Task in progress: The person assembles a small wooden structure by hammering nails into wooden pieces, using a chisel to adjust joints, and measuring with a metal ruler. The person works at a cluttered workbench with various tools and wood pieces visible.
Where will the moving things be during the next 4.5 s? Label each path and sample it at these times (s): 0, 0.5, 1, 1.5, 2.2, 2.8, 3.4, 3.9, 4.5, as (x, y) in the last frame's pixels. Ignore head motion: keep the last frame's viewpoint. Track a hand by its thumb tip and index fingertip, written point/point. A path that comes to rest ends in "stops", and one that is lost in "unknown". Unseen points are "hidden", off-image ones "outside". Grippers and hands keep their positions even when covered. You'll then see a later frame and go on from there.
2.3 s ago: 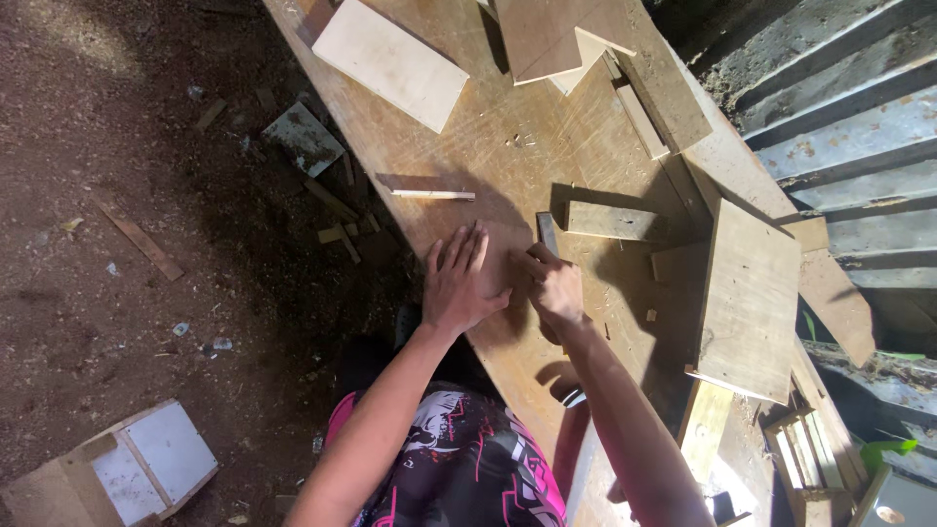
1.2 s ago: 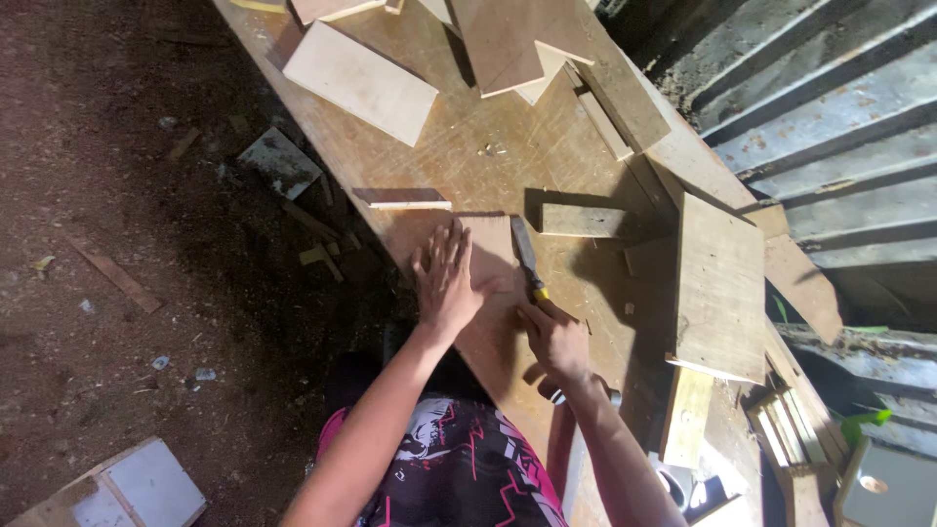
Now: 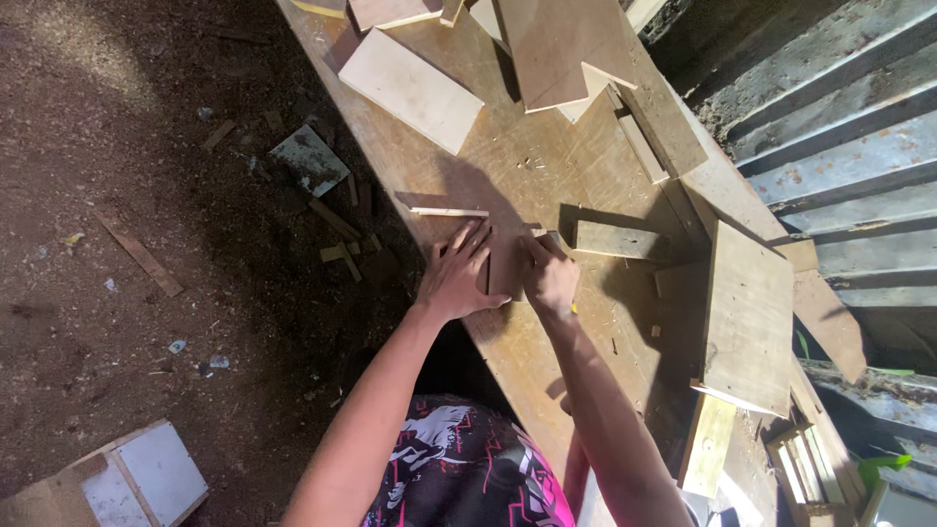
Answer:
right hand: (525, 249)/(522, 240) (506, 271)/(501, 262) (531, 248)/(528, 239) (529, 252)/(524, 245) (493, 292)/(491, 277) (518, 280)/(516, 254) (539, 250)/(539, 239) (532, 265)/(519, 251) (542, 271)/(527, 253)

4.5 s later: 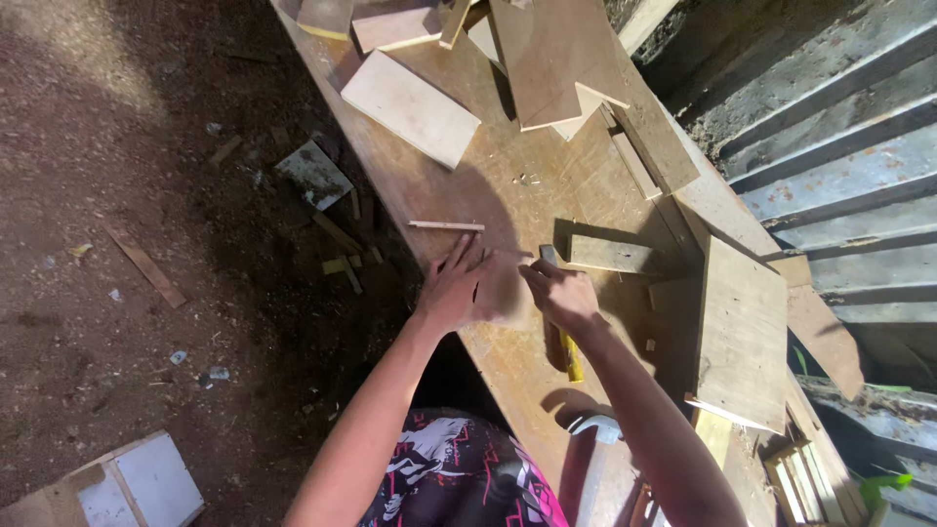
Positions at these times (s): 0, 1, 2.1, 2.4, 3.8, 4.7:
yellow-handled chisel: (564, 322) (564, 322) (564, 322) (564, 322) (562, 309) (565, 246)
small rectangular plywood piece: (498, 287) (506, 298) (507, 306) stops
thin wood sliver: (518, 263) hidden (525, 370) (545, 357) (604, 336) (604, 336)
left hand: (497, 324)/(493, 252) (492, 330)/(500, 259) (526, 385)/(528, 368) (519, 372)/(514, 366) (552, 352)/(579, 346) (560, 247)/(551, 222)
right hand: (536, 287)/(521, 270) (545, 332)/(531, 317) (532, 376)/(543, 393) (560, 370)/(560, 385) (571, 458)/(596, 470) (570, 459)/(599, 475)

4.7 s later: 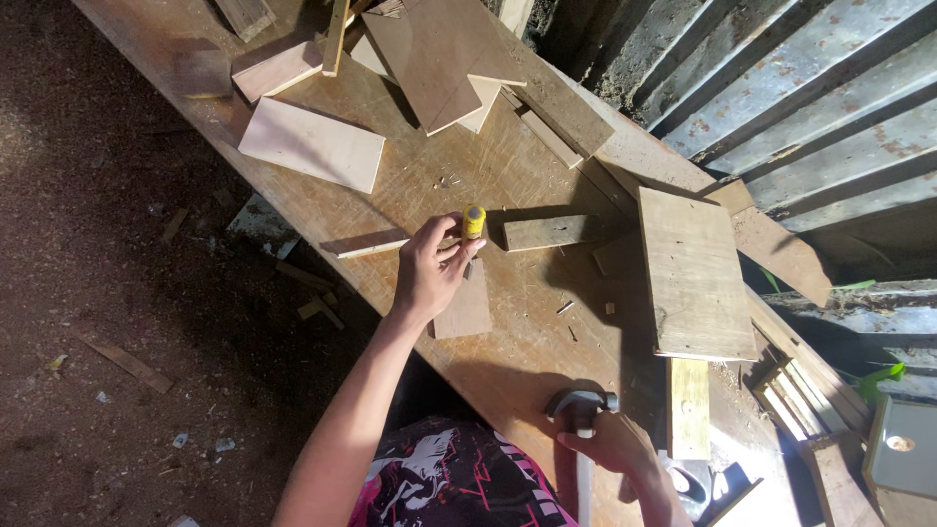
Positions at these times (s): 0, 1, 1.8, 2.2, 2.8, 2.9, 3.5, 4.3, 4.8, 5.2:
yellow-handled chisel: (471, 242) (474, 246) (472, 254) (473, 256) (477, 268) (481, 270) (466, 269) (480, 268) (488, 259) (477, 241)
claw hammer: (584, 430) (586, 433) (593, 289) (567, 242) (572, 223) (569, 229) (548, 229) (561, 244) (580, 256) (604, 345)
left hand: (479, 241)/(466, 220) (483, 254)/(476, 231) (489, 261)/(484, 234) (495, 264)/(494, 238) (498, 274)/(494, 248) (498, 277)/(495, 248) (486, 264)/(482, 239) (492, 270)/(490, 248) (503, 258)/(502, 234) (491, 257)/(485, 240)
right hand: (561, 438)/(595, 446) (563, 440)/(588, 444) (594, 297)/(612, 260) (567, 256)/(569, 242) (585, 242)/(585, 218) (577, 241)/(584, 225) (558, 245)/(564, 221) (554, 265)/(566, 245) (577, 272)/(582, 255) (608, 349)/(608, 344)

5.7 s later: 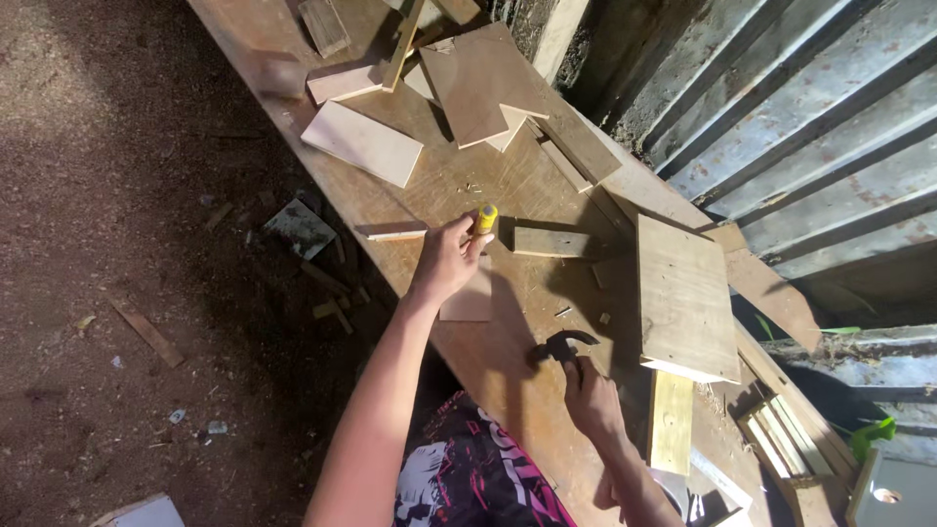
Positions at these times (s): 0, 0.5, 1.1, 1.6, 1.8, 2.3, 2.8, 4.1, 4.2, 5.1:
yellow-handled chisel: (479, 231) (485, 227) (491, 236) (486, 236) (489, 233) (488, 235) (485, 236) (462, 230) (459, 232) (382, 273)
claw hammer: (570, 360) (565, 354) (579, 321) (566, 216) (573, 205) (563, 213) (547, 225) (549, 324) (542, 332) (538, 333)
left hand: (486, 237)/(488, 215) (494, 230)/(492, 208) (501, 238)/(501, 212) (499, 235)/(496, 213) (498, 237)/(495, 213) (499, 238)/(497, 212) (498, 236)/(496, 212) (463, 223)/(458, 216) (456, 220)/(452, 212) (345, 267)/(347, 273)
right hand: (570, 365)/(573, 368) (565, 358)/(569, 358) (575, 327)/(578, 319) (562, 235)/(566, 205) (560, 231)/(566, 202) (551, 234)/(557, 215) (547, 233)/(552, 217) (546, 328)/(551, 323) (541, 334)/(546, 329) (536, 342)/(542, 341)

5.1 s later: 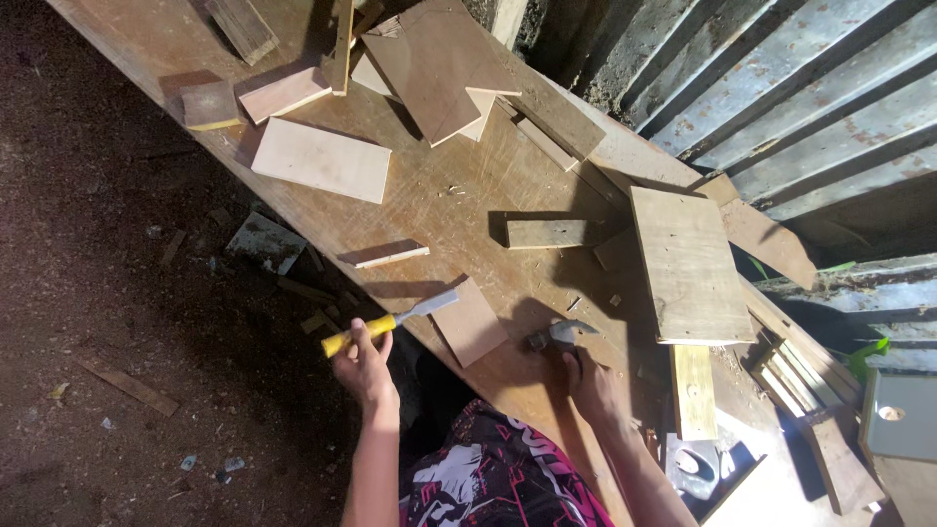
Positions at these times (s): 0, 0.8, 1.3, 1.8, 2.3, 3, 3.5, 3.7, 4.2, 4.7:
yellow-handled chisel: (397, 319) (405, 328) (409, 309) (416, 290) (401, 301) (406, 300) (399, 303) (404, 300) stops
claw hammer: (571, 353) (572, 373) stops
left hand: (358, 324)/(360, 326) (384, 331)/(382, 330) (401, 283)/(404, 306) (405, 249)/(402, 274) (371, 264)/(380, 295) (380, 270)/(386, 293) (373, 276)/(379, 299) (378, 271)/(385, 295) (390, 266)/(393, 290) (389, 267)/(391, 290)
right hand: (568, 358)/(572, 354) (460, 370)/(472, 311) (461, 372)/(472, 315) (459, 372)/(472, 315) (459, 374)/(472, 315) (458, 370)/(472, 313) (459, 372)/(472, 313) (459, 371)/(472, 313) (466, 377)/(485, 315) (557, 390)/(583, 372)

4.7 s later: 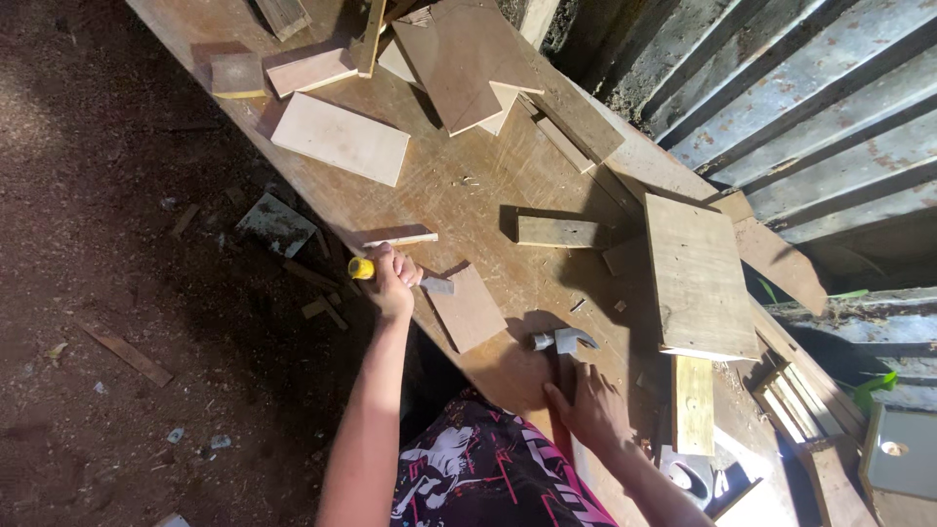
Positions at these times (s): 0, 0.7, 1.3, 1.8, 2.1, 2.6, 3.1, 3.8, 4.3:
yellow-handled chisel: (407, 278) (415, 274) (414, 271) (412, 263) (413, 260) (412, 265) (420, 269) (421, 266) (408, 272)
claw hammer: (567, 367) (566, 372) (523, 277) (409, 255) (409, 221) (431, 229) (416, 268) (468, 288) (506, 338)
left hand: (390, 246)/(390, 270) (407, 241)/(405, 261) (419, 238)/(417, 262) (430, 241)/(430, 259) (431, 243)/(428, 259) (432, 248)/(429, 272) (436, 251)/(437, 272) (437, 254)/(441, 269) (414, 245)/(415, 267)
right hand: (549, 385)/(576, 369) (552, 386)/(573, 374) (520, 300)/(532, 267) (438, 256)/(424, 218) (440, 239)/(436, 199) (457, 250)/(452, 211) (443, 270)/(439, 244) (485, 306)/(492, 281) (511, 348)/(519, 333)

